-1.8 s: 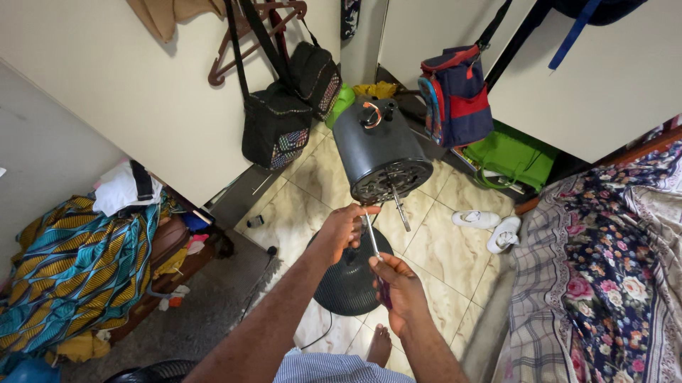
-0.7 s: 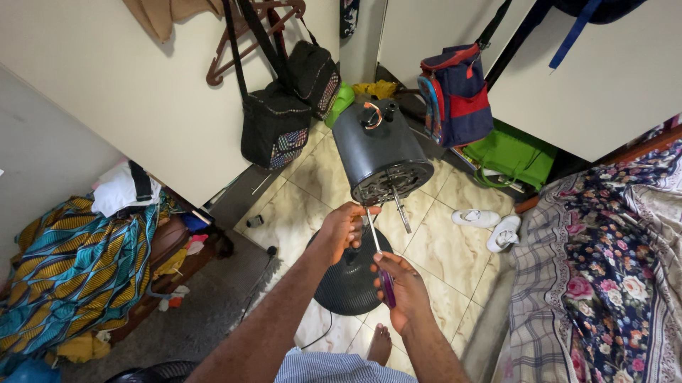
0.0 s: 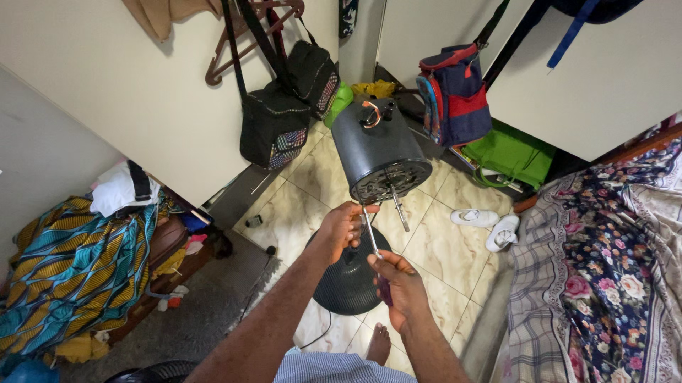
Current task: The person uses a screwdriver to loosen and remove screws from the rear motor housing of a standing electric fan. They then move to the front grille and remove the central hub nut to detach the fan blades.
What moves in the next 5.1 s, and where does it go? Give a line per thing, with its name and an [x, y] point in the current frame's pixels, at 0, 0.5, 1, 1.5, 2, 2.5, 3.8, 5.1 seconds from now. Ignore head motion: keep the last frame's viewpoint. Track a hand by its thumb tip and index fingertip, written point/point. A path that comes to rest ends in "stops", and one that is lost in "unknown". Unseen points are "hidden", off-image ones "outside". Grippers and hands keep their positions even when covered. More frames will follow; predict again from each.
left hand: [354, 206]/[377, 211] [357, 207]/[376, 210] [357, 205]/[377, 209] [359, 203]/[377, 205] [356, 203]/[360, 206] stops
right hand: [373, 260]/[376, 255] [388, 259]/[376, 256] [383, 256]/[380, 249] [382, 253]/[384, 243] [387, 258]/[388, 248] [384, 260]/[383, 253] [388, 256]/[381, 253] [399, 259]/[389, 253]

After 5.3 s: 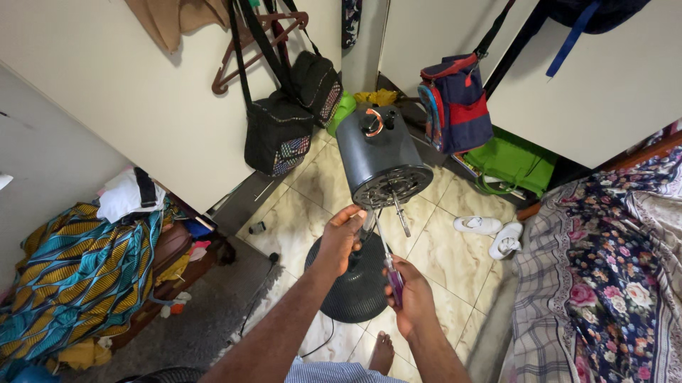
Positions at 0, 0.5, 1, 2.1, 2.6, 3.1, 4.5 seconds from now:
purple-handled screwdriver: [389, 262] [384, 265] [379, 240] [379, 238] [378, 242] [434, 240] [426, 226]
left hand: [363, 214]/[365, 210] [365, 217]/[366, 216] [364, 218]/[365, 216] [353, 210]/[362, 219] [347, 212]/[352, 223] [359, 179]/[331, 151] [377, 143]/[353, 113]
right hand: [399, 264]/[388, 258] [378, 246]/[378, 250] [373, 220]/[376, 230] [363, 239]/[361, 239] [368, 248]/[365, 245] [435, 247]/[423, 232] [432, 229]/[417, 216]

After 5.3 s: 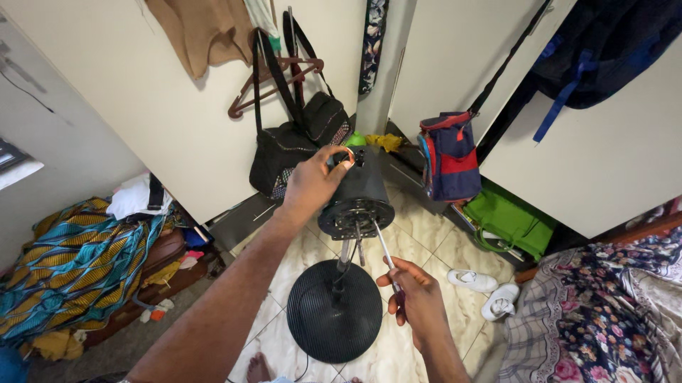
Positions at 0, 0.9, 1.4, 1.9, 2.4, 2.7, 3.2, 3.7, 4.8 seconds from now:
left hand: [348, 166]/[342, 151] [349, 171]/[342, 154] [347, 169]/[340, 153] [340, 171]/[324, 152] [370, 245]/[376, 245] [381, 231]/[392, 234] [379, 230]/[390, 235] [373, 228]/[382, 227] [372, 213]/[381, 213]
right hand: [396, 273]/[388, 261] [399, 271]/[380, 264] [402, 273]/[385, 267] [408, 275]/[396, 276] [402, 273]/[399, 263] [395, 274]/[403, 265] [401, 276]/[391, 277] stops

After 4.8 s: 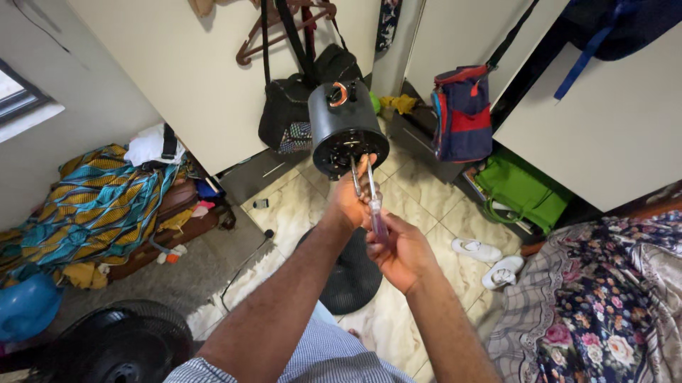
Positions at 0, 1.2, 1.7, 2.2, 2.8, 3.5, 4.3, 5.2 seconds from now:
left hand: [362, 155]/[372, 157] [369, 164]/[374, 170] [371, 168]/[375, 171] [369, 169]/[369, 173] [372, 168]/[377, 172] [372, 167]/[374, 173] [366, 163]/[375, 168] [365, 161]/[376, 167]
right hand: [389, 212]/[373, 214] [384, 215]/[381, 207] [388, 216]/[387, 209] [380, 220]/[380, 216] [388, 213]/[382, 211] [394, 215]/[382, 218] [385, 214]/[387, 206] [383, 214]/[382, 207]

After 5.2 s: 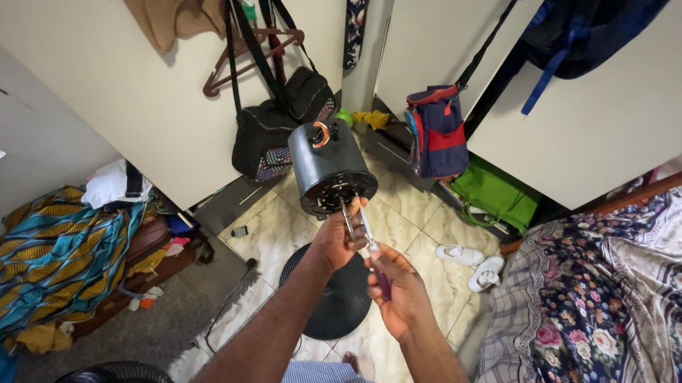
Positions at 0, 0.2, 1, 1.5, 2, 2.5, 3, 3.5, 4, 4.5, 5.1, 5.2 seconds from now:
purple-handled screwdriver: [372, 247] [370, 249] [369, 251] [370, 250] [369, 250] [366, 250] [372, 248] [373, 246] [372, 246] [370, 250] [378, 256] [381, 257]
right hand: [379, 256]/[376, 247] [385, 252]/[368, 253] [388, 253]/[372, 256] [389, 252]/[370, 257] [383, 255]/[361, 255] [380, 256]/[359, 256] [377, 256]/[377, 249] [378, 254]/[378, 242] [387, 248]/[373, 251] [375, 259]/[374, 245] [389, 261]/[381, 256] [394, 262]/[384, 258]

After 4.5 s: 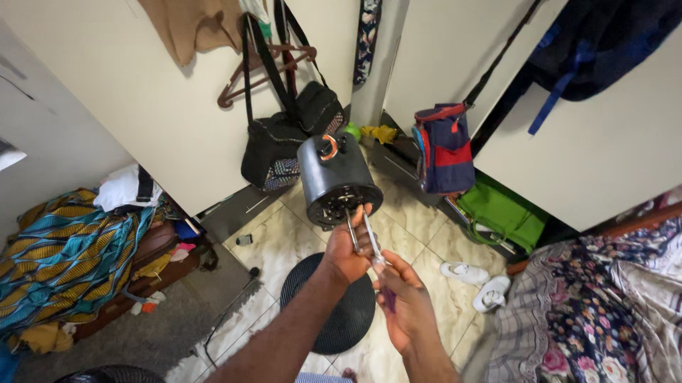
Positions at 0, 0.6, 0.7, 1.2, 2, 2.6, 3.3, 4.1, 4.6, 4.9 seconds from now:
purple-handled screwdriver: [378, 259] [387, 265] [390, 266] [390, 276] [381, 280] [377, 277] [377, 267] stops
left hand: [358, 209]/[367, 209] [363, 214]/[368, 219] [364, 216]/[369, 222] [346, 229]/[351, 238] [327, 238]/[340, 231] [332, 222]/[312, 196] [352, 222]/[349, 191] stops
right hand: [384, 268]/[383, 253] [398, 270]/[390, 265] [403, 271]/[392, 266] [398, 281]/[391, 275] [387, 286]/[381, 279] [384, 282]/[376, 276] [379, 273]/[373, 262] [373, 276]/[375, 262] [377, 274]/[375, 261] [379, 275]/[377, 262]

